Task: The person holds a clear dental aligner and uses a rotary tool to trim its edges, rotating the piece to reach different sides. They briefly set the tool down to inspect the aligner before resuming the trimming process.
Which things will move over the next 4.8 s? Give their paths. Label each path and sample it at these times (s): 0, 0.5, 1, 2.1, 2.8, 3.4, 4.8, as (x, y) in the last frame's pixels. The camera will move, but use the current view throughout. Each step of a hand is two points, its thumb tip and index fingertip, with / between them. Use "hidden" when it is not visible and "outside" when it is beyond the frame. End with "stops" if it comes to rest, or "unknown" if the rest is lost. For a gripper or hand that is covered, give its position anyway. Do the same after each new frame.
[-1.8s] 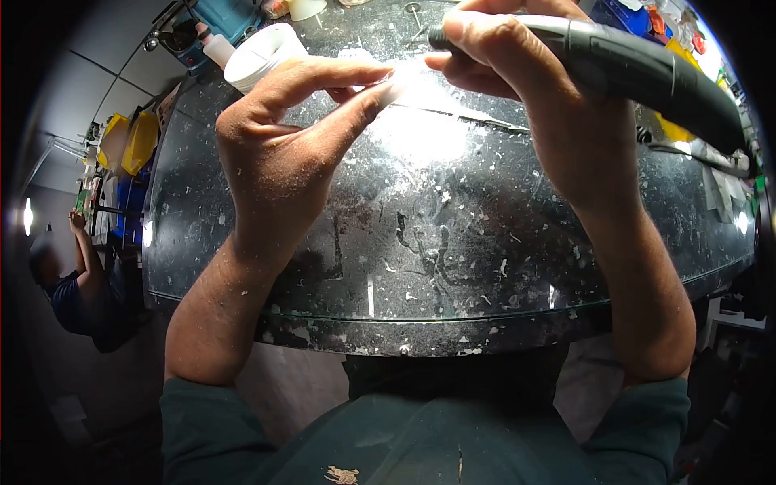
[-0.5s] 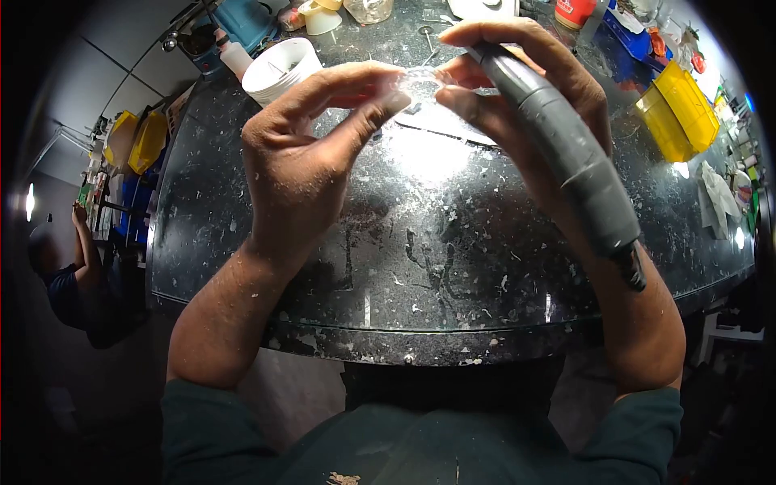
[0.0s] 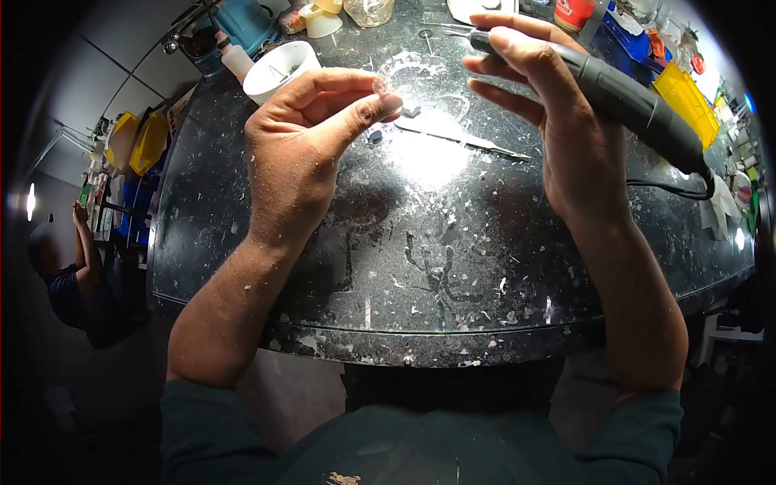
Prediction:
clear dental aligner: (406, 67) (411, 68) (410, 76) (424, 85) (426, 91) stops
dark gray rotary tool: (606, 90) (608, 101) (608, 105) (617, 96) (612, 94) (606, 96) (605, 98)
left hand: (382, 107)/(378, 86) (400, 117)/(396, 82) (400, 114)/(403, 83) (413, 123)/(407, 96) (413, 128)/(408, 104) stops
right hand: (500, 39)/(490, 19) (547, 55)/(508, 38) (494, 44)/(482, 33) (504, 63)/(495, 53) (511, 75)/(505, 68) (500, 75)/(497, 70) (482, 77)/(485, 77)

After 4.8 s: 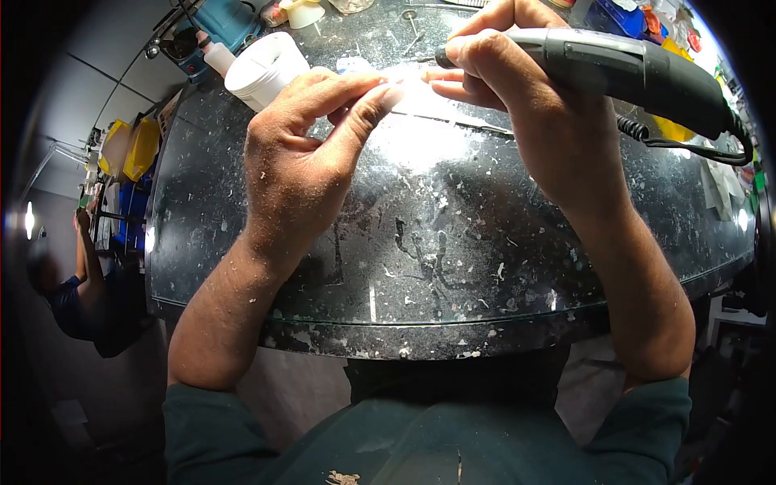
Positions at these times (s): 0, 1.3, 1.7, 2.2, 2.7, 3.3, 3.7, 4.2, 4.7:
clear dental aligner: (405, 74) (407, 76) (413, 69) (400, 51) (402, 59) (408, 60) (407, 59) (400, 59) (400, 65)
dark gray rotary tool: (600, 64) (595, 63) (578, 66) (616, 56) (617, 60) (611, 56) (607, 55) (603, 61) (597, 63)
left hand: (388, 107)/(387, 85) (384, 100)/(379, 79) (387, 100)/(385, 67) (362, 96)/(363, 66) (368, 102)/(367, 73) (379, 102)/(378, 72) (377, 98)/(378, 69) (371, 93)/(372, 63) (376, 99)/(378, 68)
right hand: (461, 48)/(467, 49) (456, 30)/(465, 35) (434, 75)/(434, 22) outside outside outside (488, 6)/outside (493, 25)/(484, 6) (508, 41)/(493, 17)

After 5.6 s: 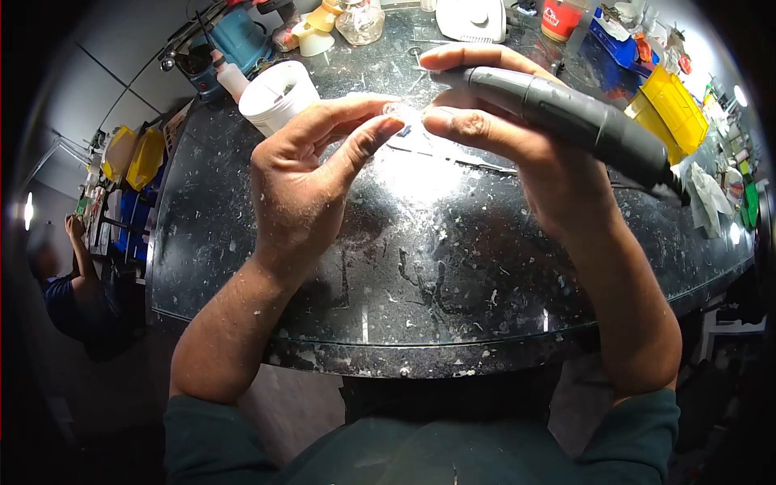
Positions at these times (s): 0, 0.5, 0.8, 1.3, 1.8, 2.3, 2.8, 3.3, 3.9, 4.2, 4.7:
clear dental aligner: (406, 114) (407, 102) (402, 97) (400, 105) (401, 108) (398, 110) (398, 110) (402, 113) (408, 117) stops
dark gray rotary tool: (565, 114) (575, 84) (583, 102) (583, 112) (590, 115) (591, 112) (588, 110) (592, 111) (589, 115) (589, 116) (584, 119)
left hand: (393, 137)/(389, 109) (380, 132)/(373, 108) (376, 129)/(372, 107) (377, 132)/(373, 110) (378, 136)/(374, 109) (378, 130)/(376, 107) (368, 136)/(376, 107) (376, 139)/(380, 113) (384, 135)/(386, 115) stops
right hand: (441, 123)/(431, 65) (491, 71)/(457, 52) (496, 63)/(467, 41) (487, 88)/(468, 68) (508, 95)/(492, 77) (509, 101)/(493, 82) (511, 102)/(498, 82) (515, 107)/(502, 86) (510, 110)/(498, 88) (493, 103)/(484, 80) (494, 108)/(488, 85)

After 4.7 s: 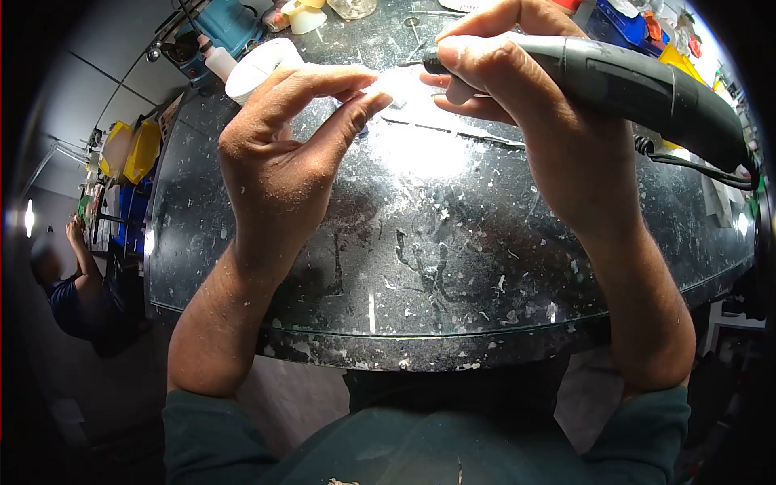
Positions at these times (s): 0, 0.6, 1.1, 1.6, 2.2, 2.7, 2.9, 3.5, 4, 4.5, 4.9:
clear dental aligner: (396, 80) (399, 81) (402, 87) (370, 65) (374, 71) (387, 75) (377, 79) (377, 75) (382, 81) (378, 77) (375, 68)
dark gray rotary tool: (606, 79) (601, 75) (594, 85) (544, 85) (508, 145) (585, 76) (576, 85) (588, 89) (570, 110) (565, 141) (565, 143)
left hand: (379, 107)/(371, 83) (381, 111)/(373, 83) (384, 112)/(380, 88) (351, 81)/(343, 62) (343, 66)/(376, 63) (327, 75)/(377, 74) (317, 73)/(365, 70) (317, 81)/(361, 66) (319, 80)/(364, 74) (323, 83)/(359, 78) (327, 83)/(346, 73)
right hand: (498, 61)/(490, 41) (493, 60)/(486, 41) (438, 45)/(440, 8) (429, 82)/(425, 53) (416, 100)/(411, 47) (478, 30)/(453, 12) (464, 48)/(451, 37) (464, 48)/(457, 40) (441, 82)/(433, 57) (433, 91)/(431, 58) (432, 89)/(436, 52)

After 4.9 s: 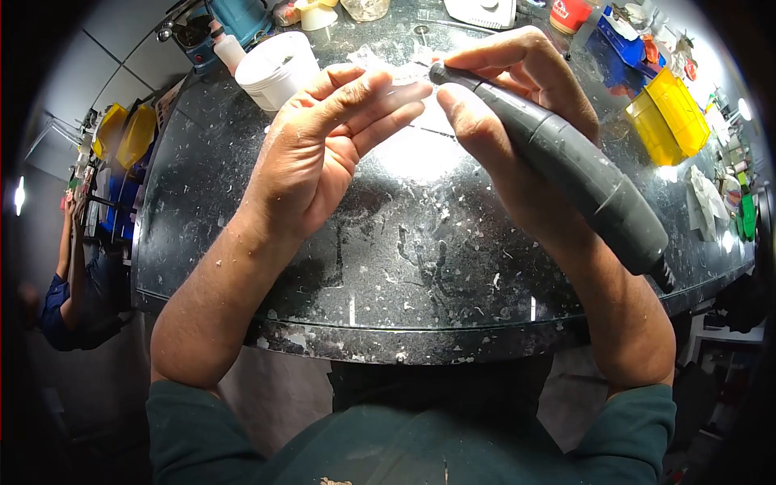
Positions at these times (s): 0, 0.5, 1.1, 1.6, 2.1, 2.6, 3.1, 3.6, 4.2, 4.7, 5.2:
dark gray rotary tool: (564, 154) (560, 174) (545, 192) (566, 162) (566, 137) (563, 142) (561, 142) (565, 141) (557, 152) (557, 159) (554, 164)
left hand: (349, 80)/(366, 72) (371, 92)/(379, 80) (389, 106)/(389, 86) (372, 87)/(382, 79) (350, 73)/(372, 62) (352, 76)/(376, 61) (362, 82)/(378, 63) (347, 77)/(363, 64) (345, 81)/(360, 70) (371, 92)/(376, 77) (376, 94)/(377, 78)
right hand: (450, 97)/(457, 64) (449, 109)/(455, 76) (428, 123)/(446, 86) (452, 90)/(468, 44) (458, 93)/(463, 56) (458, 97)/(462, 67) (454, 106)/(453, 71) (458, 101)/(461, 68) (448, 112)/(449, 72) (456, 109)/(461, 69) (455, 110)/(457, 73)

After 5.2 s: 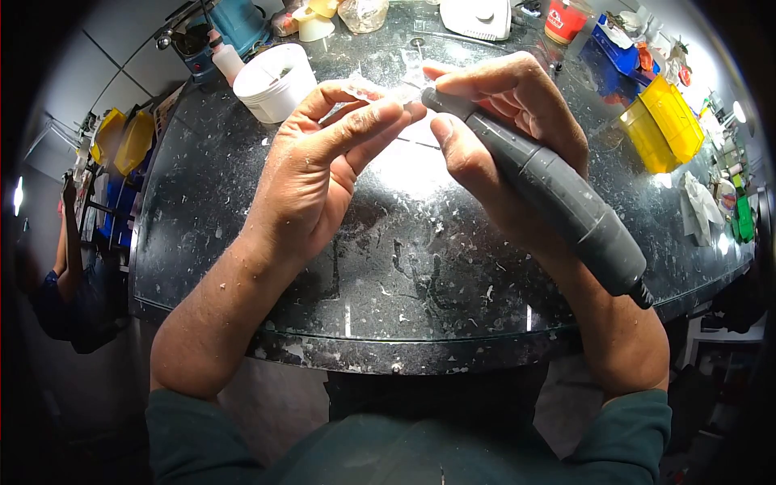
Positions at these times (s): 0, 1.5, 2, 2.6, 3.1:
clear dental aligner: (398, 90) (386, 91) (405, 71) (391, 100) (389, 114)
dark gray rotary tool: (546, 181) (553, 147) (564, 140) (533, 164) (521, 181)
left hand: (372, 112)/(374, 96) (389, 114)/(398, 85) (391, 112)/(393, 87) (372, 102)/(394, 108) (377, 112)/(390, 119)
right hand: (449, 128)/(451, 91) (431, 122)/(436, 79) (453, 103)/(452, 64) (415, 144)/(423, 100) (399, 151)/(412, 106)

